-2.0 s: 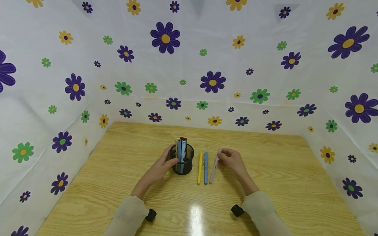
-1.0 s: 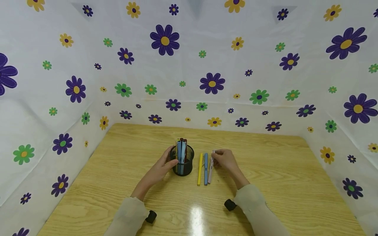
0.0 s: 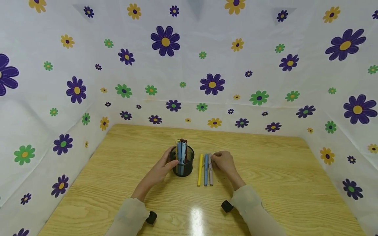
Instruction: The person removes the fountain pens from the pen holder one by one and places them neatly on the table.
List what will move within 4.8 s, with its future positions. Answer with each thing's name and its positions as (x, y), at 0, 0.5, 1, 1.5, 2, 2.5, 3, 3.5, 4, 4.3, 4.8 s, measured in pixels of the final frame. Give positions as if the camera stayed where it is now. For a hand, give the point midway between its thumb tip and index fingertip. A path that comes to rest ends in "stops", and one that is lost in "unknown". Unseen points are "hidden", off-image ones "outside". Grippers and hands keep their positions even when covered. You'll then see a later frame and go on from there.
dark red fountain pen: (186, 153) (186, 153) (186, 153) (186, 153) (186, 153) (186, 153) (185, 154) (187, 154) (189, 153) (190, 151) (195, 146)
right hand: (212, 156) (212, 152) (206, 148) (198, 145) (193, 142) (188, 141) (185, 143) (187, 143) (191, 143) (195, 140) (201, 136)

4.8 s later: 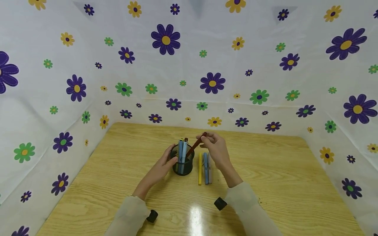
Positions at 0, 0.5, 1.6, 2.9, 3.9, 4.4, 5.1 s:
dark red fountain pen: (196, 145) (197, 144) (207, 141) (221, 148) (228, 155) (227, 160) (224, 165)
right hand: (201, 135) (204, 134) (217, 132) (228, 137) (233, 143) (230, 147) (227, 151)

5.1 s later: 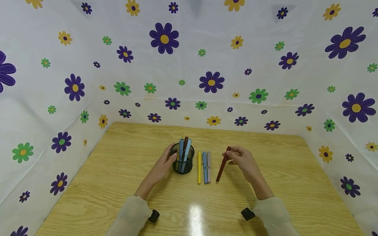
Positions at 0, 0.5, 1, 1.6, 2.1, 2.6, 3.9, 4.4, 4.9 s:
dark red fountain pen: (223, 164) (220, 165) (219, 165) (217, 165) (215, 166) (214, 168) (213, 174) stops
right hand: (227, 150) (224, 151) (222, 150) (219, 150) (216, 152) (217, 153) (203, 147) (196, 144) (191, 143)

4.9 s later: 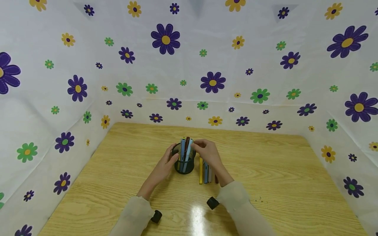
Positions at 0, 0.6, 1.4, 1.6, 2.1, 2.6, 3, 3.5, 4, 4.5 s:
light blue fountain pen: (188, 153) (188, 154) (190, 150) (192, 147) (194, 147) (197, 146) (202, 143) (210, 143) (222, 149) (231, 153)
right hand: (193, 143) (190, 142) (194, 138) (196, 137) (199, 136) (204, 135) (210, 133) (217, 132) (227, 137) (234, 140)

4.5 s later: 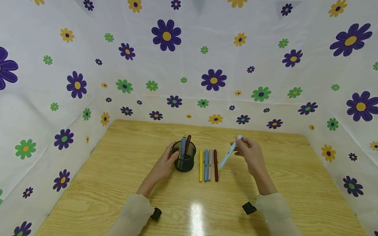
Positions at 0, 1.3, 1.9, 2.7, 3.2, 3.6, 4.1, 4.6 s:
light blue fountain pen: (231, 151) (239, 162) (229, 165) (225, 165) (224, 165) stops
right hand: (235, 139) (242, 147) (231, 151) (226, 151) (224, 152) (224, 152) stops

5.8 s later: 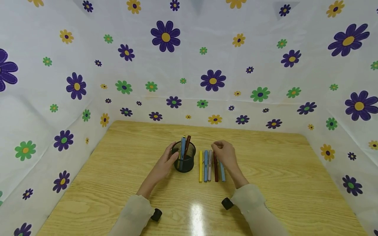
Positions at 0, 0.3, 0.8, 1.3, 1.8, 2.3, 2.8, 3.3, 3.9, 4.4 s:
dark red fountain pen: (186, 149) (186, 149) (186, 149) (186, 149) (186, 149) (188, 148) (195, 143) (201, 140) (215, 139) (224, 144)
right hand: (213, 144) (206, 142) (198, 139) (192, 138) (188, 139) (188, 141) (198, 134) (207, 131) (220, 129) (228, 134)

